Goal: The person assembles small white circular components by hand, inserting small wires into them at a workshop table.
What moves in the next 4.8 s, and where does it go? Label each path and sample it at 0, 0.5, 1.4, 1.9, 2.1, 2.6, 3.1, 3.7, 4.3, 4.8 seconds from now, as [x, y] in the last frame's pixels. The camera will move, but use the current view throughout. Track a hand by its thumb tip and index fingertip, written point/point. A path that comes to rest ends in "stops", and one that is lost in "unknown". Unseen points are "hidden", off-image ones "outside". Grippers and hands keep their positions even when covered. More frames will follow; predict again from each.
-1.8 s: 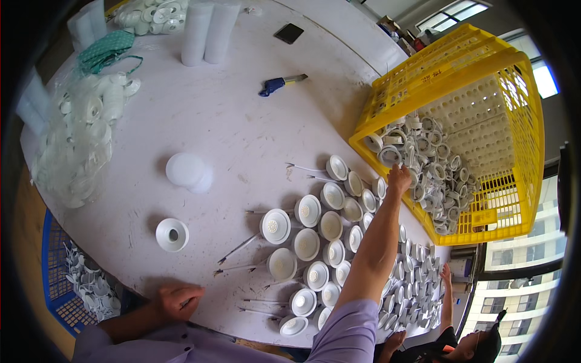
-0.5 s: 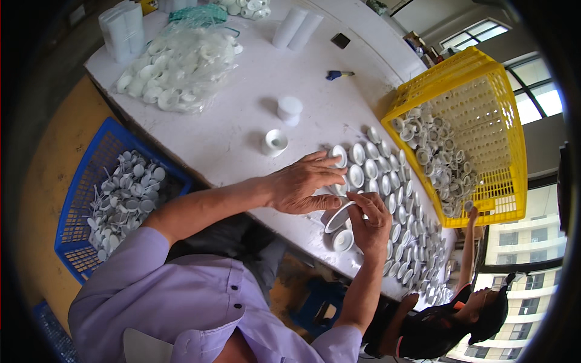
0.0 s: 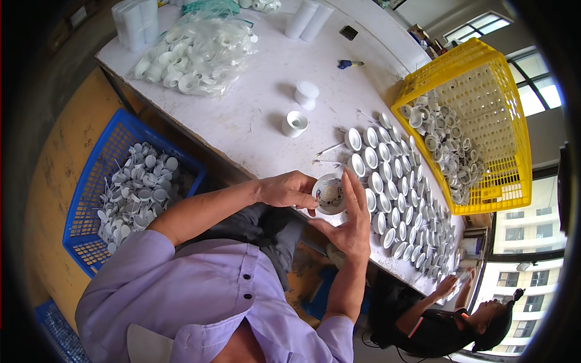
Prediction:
white round lamp housing with wire: [330, 194] [318, 206] [312, 228] [299, 212] [279, 192] [270, 180] [270, 176] [277, 166] [281, 174] [290, 169]
white conical reflector insert: [296, 122] [296, 122] [296, 122] [296, 122] [296, 122] [297, 120] [301, 120] [278, 166] [280, 174] [291, 168]
left hand: [315, 205]/[323, 204] [307, 211]/[315, 212] [309, 231]/[317, 221] [293, 222]/[297, 225] [274, 202]/[279, 200] [263, 186]/[266, 188] [265, 184]/[268, 186] [275, 170]/[279, 170] [274, 179]/[278, 176] [283, 175]/[286, 175]
right hand: [313, 222]/[345, 173] [311, 220]/[331, 184] [310, 240]/[328, 212] [297, 229]/[313, 197] [301, 189]/[322, 158] [290, 128]/[307, 115] [295, 129]/[310, 115] [277, 186]/[287, 154] [290, 174]/[292, 164] [300, 171]/[301, 164]

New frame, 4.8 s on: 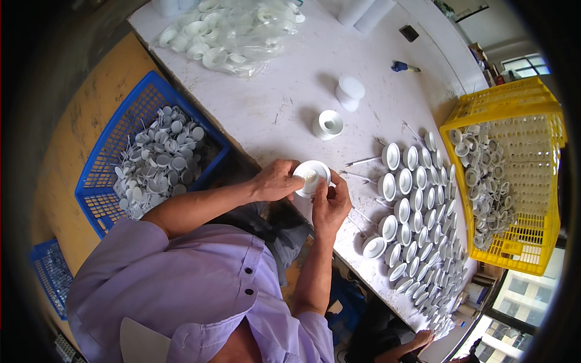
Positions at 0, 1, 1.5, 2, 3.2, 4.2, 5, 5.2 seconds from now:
white round lamp housing with wire: [311, 178] [392, 177] [432, 152] [418, 137] stops
white round lamp housing with wire: hidden hidden hidden hidden [466, 144] [425, 154] [318, 176] [309, 170]
white conical reflector insert: [311, 178] [388, 177] [429, 152] [417, 138] stops
left hand: [301, 182]/[306, 182] [370, 183]/[364, 187] [379, 166]/[370, 160] [325, 183]/[323, 180] [349, 191]/[344, 182] [429, 173]/[416, 159] [305, 189]/[308, 179] [300, 185]/[299, 177]
right hand: [322, 181]/[326, 174] [380, 190]/[392, 174] [406, 162]/[426, 139] [403, 143]/[413, 133] [471, 150]/[473, 148] [401, 188]/[442, 127] [344, 166]/[356, 128] [318, 144]/[334, 119]

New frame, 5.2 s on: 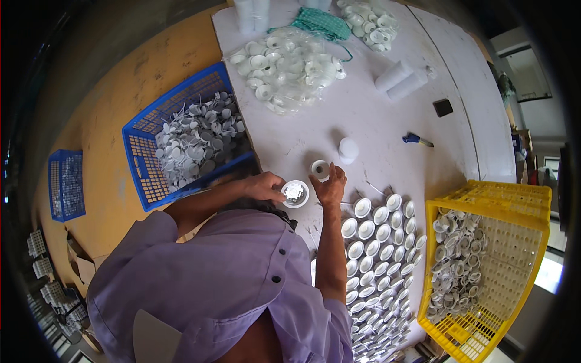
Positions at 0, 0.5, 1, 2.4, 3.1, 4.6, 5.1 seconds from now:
white round lamp housing with wire: [294, 193] [295, 193] [310, 182] [327, 195] [331, 198] [411, 191] [407, 188]
white conical reflector insert: [320, 169] [321, 168] [323, 186] [327, 195] [331, 198] [411, 191] [406, 188]
left hand: [283, 200]/[287, 194] [287, 199]/[290, 194] [303, 189]/[304, 184] [317, 195]/[321, 190] [321, 197]/[324, 193] [353, 190]/[354, 178] [337, 197]/[339, 193]
right hand: [313, 177]/[332, 164] [314, 175]/[332, 162] [315, 196]/[337, 176] [333, 198]/[338, 194] [335, 201]/[341, 198] [397, 193]/[417, 187] [397, 191]/[413, 186]

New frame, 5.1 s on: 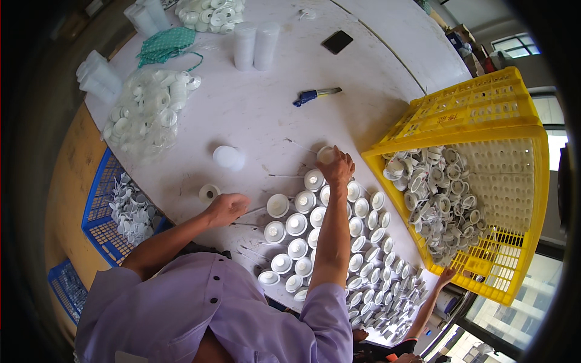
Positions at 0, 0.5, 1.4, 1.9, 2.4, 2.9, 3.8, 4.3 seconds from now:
white round lamp housing with wire: hidden [395, 169] [331, 207] [224, 220] [184, 218] [181, 215] [198, 213] [205, 215]
white conical reflector insert: [210, 193] [210, 193] [210, 193] [210, 193] [215, 191] [210, 190] [192, 218] [202, 217]
left hand: [245, 210]/[247, 203] [237, 219]/[239, 214] [289, 235]/[297, 201] [215, 232]/[220, 229] [182, 230]/[187, 227] [180, 227]/[185, 224] [195, 224]/[201, 217] [199, 223]/[205, 215]
right hand: [321, 163]/[339, 147] [408, 169]/[414, 169] [340, 216]/[340, 212] [233, 228]/[237, 219] [216, 200]/[227, 178] [214, 198]/[220, 178] [197, 232]/[197, 203] [208, 219]/[216, 202]

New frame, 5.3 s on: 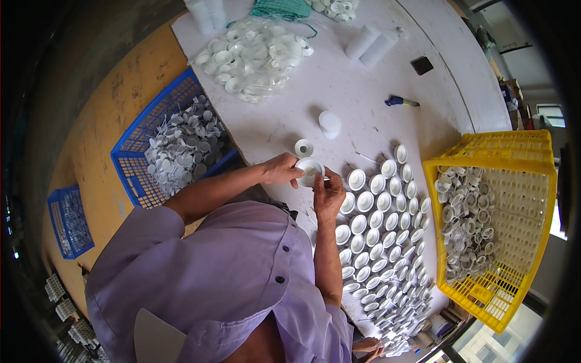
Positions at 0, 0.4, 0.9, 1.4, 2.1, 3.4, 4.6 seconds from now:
white round lamp housing with wire: [310, 172] [343, 170] [370, 157] [380, 148] stops
white round lamp housing with wire: hidden hidden hidden hidden [443, 183] [331, 180] [287, 160]
white conical reflector insert: [310, 172] [343, 170] [371, 157] [380, 148] stops
white conical reflector insert: [304, 148] [304, 148] [304, 148] [304, 148] [304, 148] [304, 148] [300, 160]
left hand: [304, 174]/[310, 172] [337, 170]/[330, 170] [360, 157]/[354, 156] [343, 159]/[338, 151] [328, 175]/[329, 174] [316, 188]/[328, 179] [282, 169]/[287, 160]
right hand: [317, 176]/[322, 171] [349, 174]/[351, 170] [363, 163]/[381, 145] [373, 155]/[384, 139] [443, 190]/[448, 182] [344, 185]/[347, 171] [297, 173]/[310, 148]

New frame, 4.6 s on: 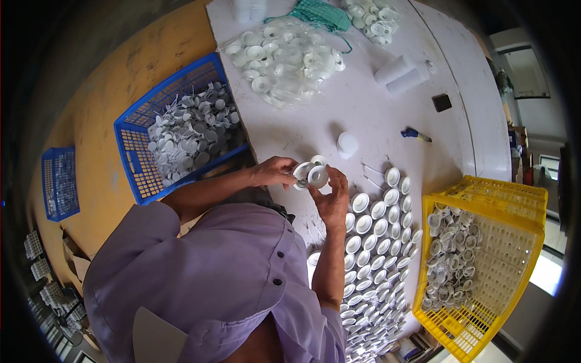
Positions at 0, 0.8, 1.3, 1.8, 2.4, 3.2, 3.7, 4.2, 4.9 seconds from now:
white round lamp housing with wire: [304, 174] [317, 187] [317, 189] [321, 192] [366, 192] [379, 189] stops
white round lamp housing with wire: hidden hidden hidden hidden hidden [438, 220] [431, 223] [431, 246] [374, 229]
white conical reflector insert: [317, 177] [317, 186] [317, 189] [320, 192] [365, 192] [379, 189] stops
left hand: [295, 181]/[301, 172] [311, 189]/[314, 181] [309, 190]/[315, 183] [313, 193]/[316, 191] [354, 190]/[351, 187] [350, 177]/[358, 176] [359, 183]/[364, 179] [386, 228]/[392, 221] [355, 227]/[350, 225]
right hand: [309, 188]/[328, 167] [326, 190]/[328, 183] [325, 191]/[329, 188] [328, 196]/[333, 193] [354, 196]/[376, 184] [366, 192]/[384, 186] [431, 226]/[434, 229] [432, 251]/[435, 249] [349, 238]/[388, 216]

